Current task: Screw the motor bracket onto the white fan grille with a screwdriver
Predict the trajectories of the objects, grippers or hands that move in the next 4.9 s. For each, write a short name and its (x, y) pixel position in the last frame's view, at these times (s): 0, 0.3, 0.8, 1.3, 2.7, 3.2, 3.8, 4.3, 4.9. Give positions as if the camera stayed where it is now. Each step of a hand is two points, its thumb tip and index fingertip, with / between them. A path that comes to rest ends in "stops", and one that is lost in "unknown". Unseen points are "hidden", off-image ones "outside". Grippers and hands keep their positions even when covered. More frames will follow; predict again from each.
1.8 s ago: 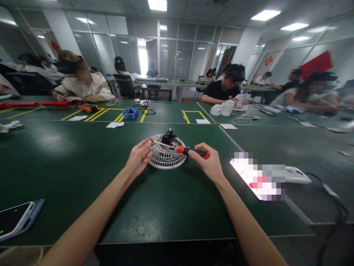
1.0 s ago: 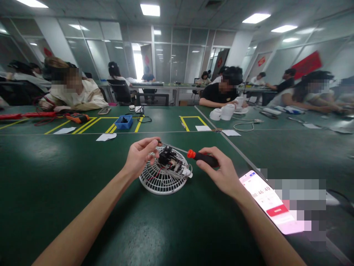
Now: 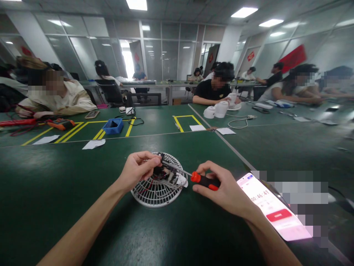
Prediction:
red and black screwdriver: (196, 177) (196, 176) (192, 179) (192, 179) (206, 181) (204, 181) (206, 183) stops
left hand: (160, 160)/(159, 163) (162, 159)/(160, 161) (161, 160)/(158, 167) (160, 162)/(158, 170) (167, 171)/(160, 154) (167, 170)/(161, 155) (168, 174)/(161, 160) (167, 174)/(160, 153) (166, 174)/(164, 156)
right hand: (193, 186)/(195, 175) (195, 180)/(194, 179) (193, 178)/(191, 187) (191, 180)/(188, 182) (205, 180)/(206, 187) (203, 180)/(205, 187) (206, 187)/(209, 187) (205, 194)/(210, 188) (204, 194)/(209, 189)

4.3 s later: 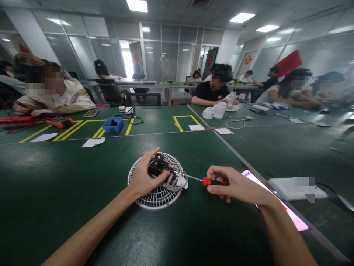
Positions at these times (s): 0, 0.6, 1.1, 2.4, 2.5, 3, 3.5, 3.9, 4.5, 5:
white fan grille with black motor: (158, 180) (158, 181) (157, 181) (157, 180) (157, 181) (157, 181) (157, 181) (157, 181) (154, 184) (149, 188)
red and black screwdriver: (205, 181) (205, 182) (205, 182) (203, 181) (204, 182) (203, 181) (202, 180) (203, 180) (201, 183) (198, 178)
left hand: (167, 171)/(160, 150) (167, 171)/(164, 153) (166, 170)/(163, 153) (166, 171)/(162, 153) (166, 171)/(162, 153) (166, 171)/(162, 153) (166, 171)/(161, 153) (165, 171)/(161, 153) (158, 168)/(158, 155) (154, 171)/(152, 156)
right hand: (204, 189)/(210, 184) (203, 189)/(208, 185) (204, 192)/(207, 181) (202, 177)/(207, 187) (202, 175)/(205, 186) (201, 173)/(205, 187) (203, 183)/(206, 185) (205, 175)/(211, 190) (200, 174)/(207, 192) (209, 171)/(199, 170)

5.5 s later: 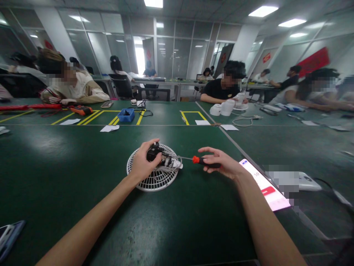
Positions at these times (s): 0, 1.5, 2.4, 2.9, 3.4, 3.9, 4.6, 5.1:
right hand: (201, 160)/(198, 151) (203, 154)/(203, 151) (206, 157)/(207, 148) (205, 153)/(201, 150) (210, 146)/(202, 151) (205, 163)/(204, 151) (206, 151)/(203, 149) (205, 161)/(206, 153)

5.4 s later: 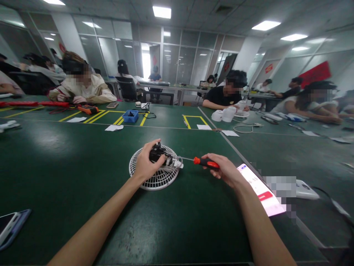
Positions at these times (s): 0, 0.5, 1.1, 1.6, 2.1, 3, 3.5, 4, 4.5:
right hand: (204, 153)/(202, 158) (208, 154)/(204, 154) (207, 165)/(206, 153) (206, 157)/(201, 155) (207, 155)/(201, 155) (208, 156)/(204, 149) (206, 162)/(206, 149) (208, 154)/(206, 146) (211, 163)/(212, 146)

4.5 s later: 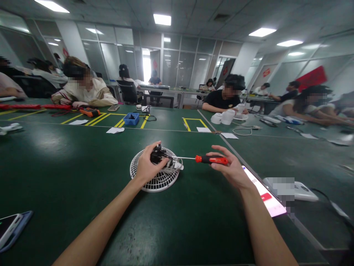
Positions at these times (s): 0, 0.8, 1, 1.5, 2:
red and black screwdriver: (199, 159) (197, 160) (198, 160) (201, 158) (205, 167)
right hand: (211, 165)/(212, 148) (208, 162)/(208, 154) (208, 159)/(208, 153) (211, 158)/(212, 153) (207, 150)/(210, 151)

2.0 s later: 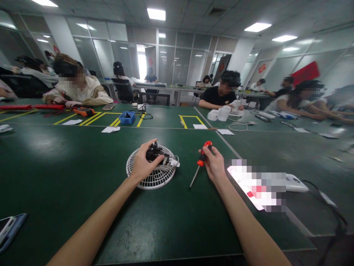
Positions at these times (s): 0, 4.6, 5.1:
white fan grille with black motor: (152, 166) (61, 175) (61, 175)
right hand: (203, 147)/(205, 147) (187, 157)/(187, 148) (187, 157)/(187, 148)

